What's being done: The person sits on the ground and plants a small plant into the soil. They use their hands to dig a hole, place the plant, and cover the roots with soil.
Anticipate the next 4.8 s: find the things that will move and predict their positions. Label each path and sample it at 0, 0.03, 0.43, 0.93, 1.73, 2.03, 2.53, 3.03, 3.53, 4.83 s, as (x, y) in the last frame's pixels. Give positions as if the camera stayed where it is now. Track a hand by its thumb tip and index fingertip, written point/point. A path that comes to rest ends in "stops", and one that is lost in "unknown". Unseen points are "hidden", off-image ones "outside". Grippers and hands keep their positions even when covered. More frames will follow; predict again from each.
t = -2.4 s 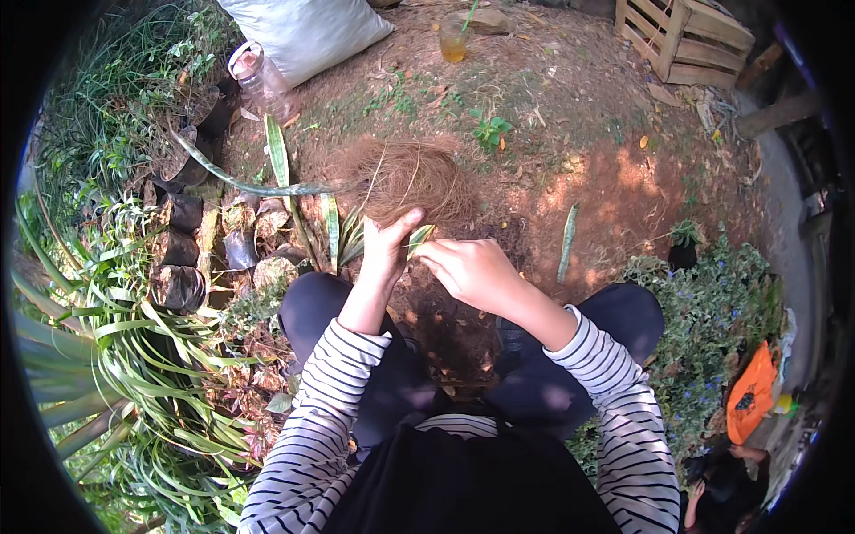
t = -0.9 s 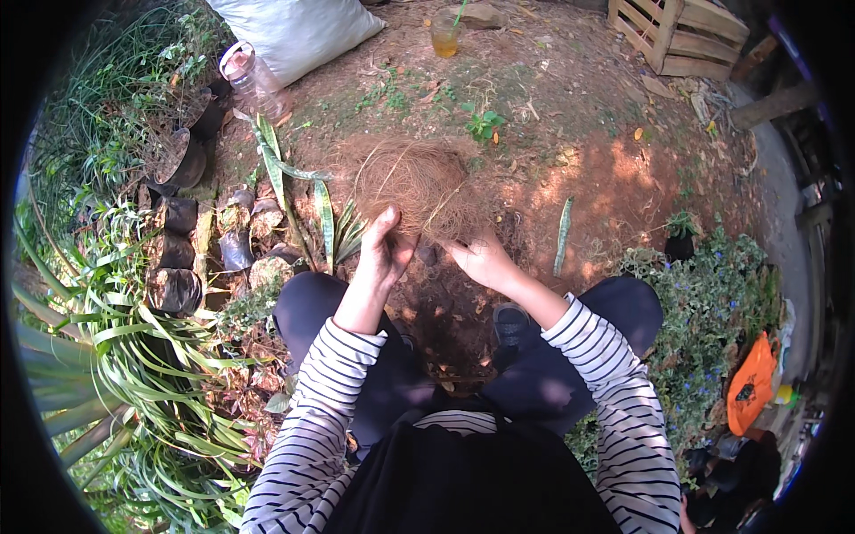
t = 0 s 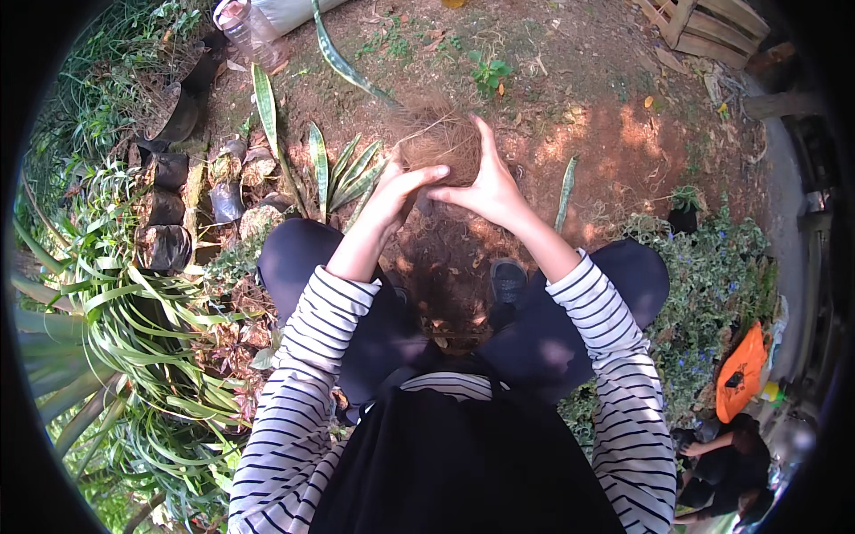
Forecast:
coconut fiber ball with snake plant leaf: (436, 144) (440, 147) (488, 158) (474, 216) (500, 222) (522, 234) (566, 201) (554, 197) (549, 203) (549, 203)
left hand: (442, 170)/(430, 139) (441, 170)/(428, 139) (434, 173)/(413, 139) (418, 179)/(414, 153) (407, 215)/(408, 178) (411, 224)/(407, 184) (420, 225)/(413, 188) (391, 237)/(387, 204) (440, 229)/(432, 195) (376, 229)/(371, 201)
right hand: (435, 191)/(480, 115) (438, 189)/(479, 119) (486, 174)/(501, 151) (476, 224)/(488, 218) (493, 228)/(512, 226) (516, 234)/(537, 231) (561, 190)/(574, 213) (533, 193)/(566, 217) (504, 194)/(526, 197) (474, 205)/(472, 190)

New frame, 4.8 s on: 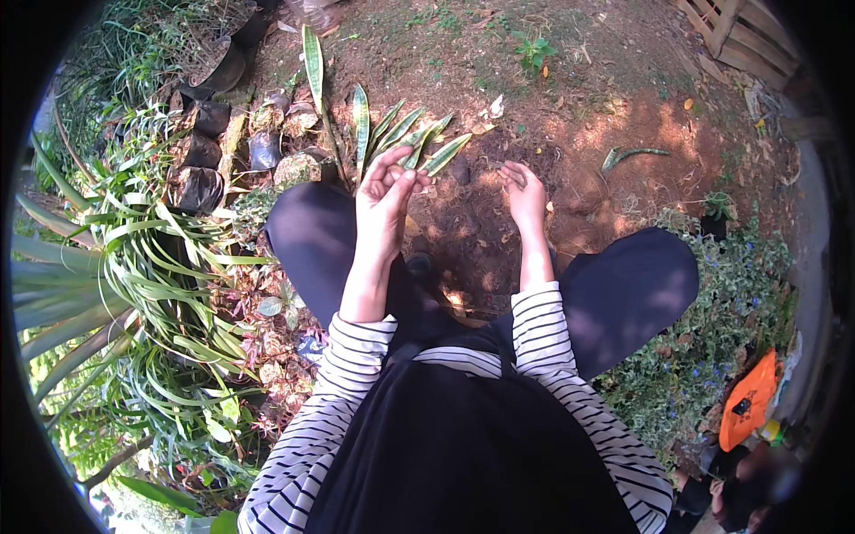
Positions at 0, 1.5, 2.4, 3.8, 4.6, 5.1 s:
yellow-edged snake plant cutting: (361, 129) (367, 128) (357, 76) (652, 163) (595, 151) (501, 12)
left hand: (412, 173)/(411, 148) (384, 199)/(374, 194) (359, 185)/(351, 166) (399, 175)/(390, 170) (503, 167)/(509, 109) (484, 18)/(484, 22)
right hand: (511, 178)/(510, 164) (653, 207)/(653, 195) (595, 166)/(595, 153) (638, 155)/(635, 150) (593, 149)/(584, 139) (495, 174)/(497, 169)

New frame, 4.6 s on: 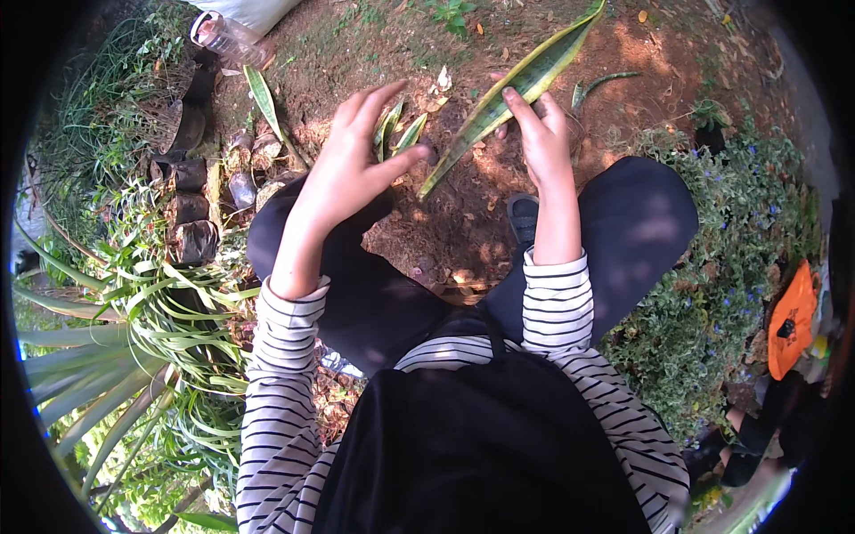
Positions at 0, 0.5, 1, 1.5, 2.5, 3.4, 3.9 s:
yellow-edged snake plant cutting: (518, 91) outside (268, 49) (300, 35) (354, 55) (344, 54) (338, 50)
clump of dark soil: hidden hidden hidden hidden (451, 209) (456, 207) (453, 136)
left hand: (407, 144)/(395, 86) (357, 9)/(364, 11) (257, 45)/(264, 43) (279, 33)/(285, 29) (290, 20)/(294, 20) (274, 25)/(281, 24) (285, 17)/(292, 17)
right hand: (510, 90)/(501, 82) (454, 147)/(456, 141) (426, 162)/(444, 158) (450, 165)/(460, 164) (456, 214)/(457, 193) (452, 213)/(458, 203) (457, 137)/(455, 130)

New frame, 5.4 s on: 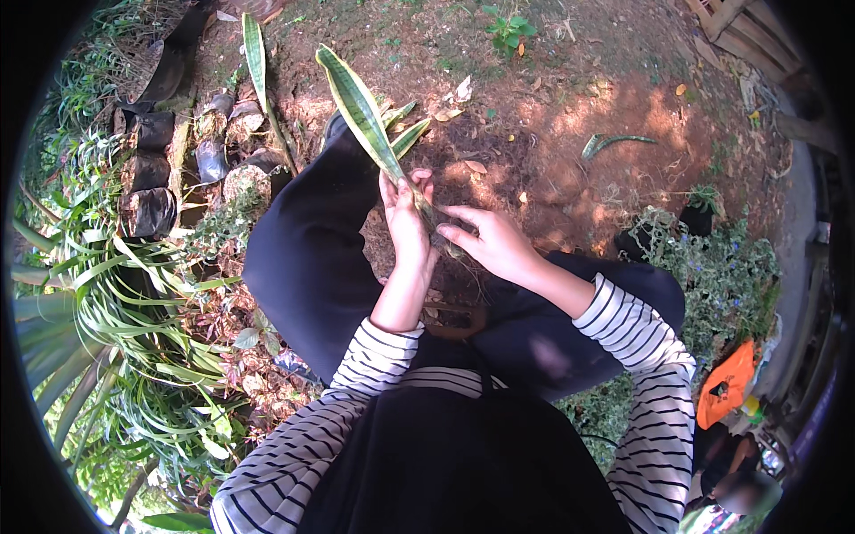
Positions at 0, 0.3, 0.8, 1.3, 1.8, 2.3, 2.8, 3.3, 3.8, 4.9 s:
yellow-edged snake plant cutting: (365, 120) (377, 92) (346, 168) (367, 154) (393, 96) (428, 118) (402, 119) (381, 122) (382, 116) (388, 104)
left hand: (402, 178)/(388, 161) (407, 167)/(409, 149) (436, 180)/(446, 176) (447, 188)/(453, 188) (459, 179)/(456, 183) (454, 181)/(448, 173) (441, 180)/(426, 169) (427, 189)/(408, 168) (425, 179)/(414, 171) (436, 180)/(430, 167)
right hand: (441, 236)/(446, 212) (439, 231)/(447, 206) (456, 217)/(455, 189) (463, 234)/(459, 203) (495, 220)/(487, 205) (497, 212)/(478, 202) (470, 248)/(464, 242) (437, 244)/(429, 238) (444, 210)/(451, 203) (452, 228)/(451, 221)

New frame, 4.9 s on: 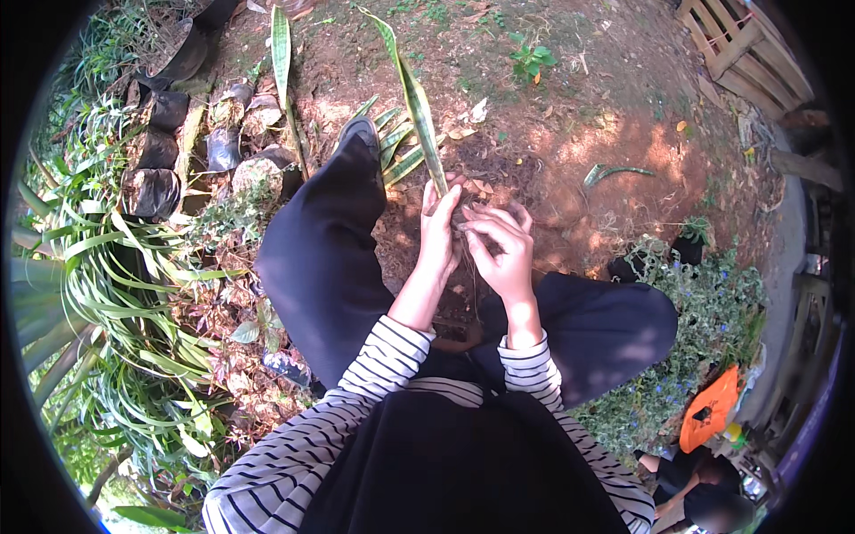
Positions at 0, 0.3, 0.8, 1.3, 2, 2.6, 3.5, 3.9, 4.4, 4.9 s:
yellow-edged snake plant cutting: (418, 109) (404, 106) (385, 86) (438, 74) (380, 61) (384, 105) (388, 116) (403, 116) (400, 115) (398, 100)
clump of dark soil: (462, 216) (460, 208) (455, 198) (450, 212) (456, 192) hidden hidden hidden hidden hidden
left hand: (456, 187)/(450, 175) (451, 180)/(441, 167) (431, 173)/(437, 169) (408, 168)/(448, 168) (440, 171)/(447, 149) (436, 170)/(448, 181) (442, 177)/(435, 179) (452, 177)/(442, 183) (455, 177)/(448, 181) (455, 180)/(449, 182)
right hand: (469, 232)/(469, 226) (469, 224)/(471, 214) (459, 231)/(471, 211) (451, 237)/(454, 225) (456, 228)/(465, 202) (515, 208)/(521, 191) (440, 273)/(439, 263) (460, 286)/(459, 287) (464, 245)/(464, 236) (471, 233)/(477, 225)

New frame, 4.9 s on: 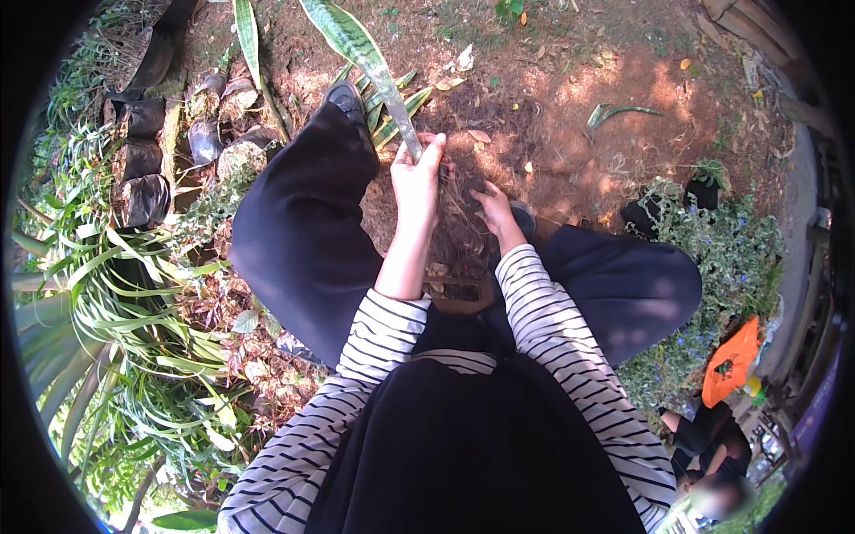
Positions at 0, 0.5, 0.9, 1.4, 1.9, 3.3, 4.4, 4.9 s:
yellow-edged snake plant cutting: (365, 60) (339, 53) (352, 75) (365, 36) (380, 36) (376, 24) (316, 65) (320, 62)
clump of dark soil: (481, 194) (483, 151) (482, 141) (443, 151) (460, 145) (429, 166) (435, 175) (441, 182)
left hand: (441, 136)/(435, 139) (411, 137)/(423, 130) (425, 140)/(428, 126) (395, 147)/(415, 128) (463, 151)/(438, 126) (436, 147)/(435, 116) (429, 156)/(420, 117) (442, 145)/(442, 131)
right hand: (472, 190)/(478, 181) (479, 151)/(488, 135) (482, 143)/(496, 122) (447, 153)/(455, 140) (487, 135)/(497, 105) (461, 180)/(463, 162) (431, 202)/(453, 167) (435, 209)/(460, 190)

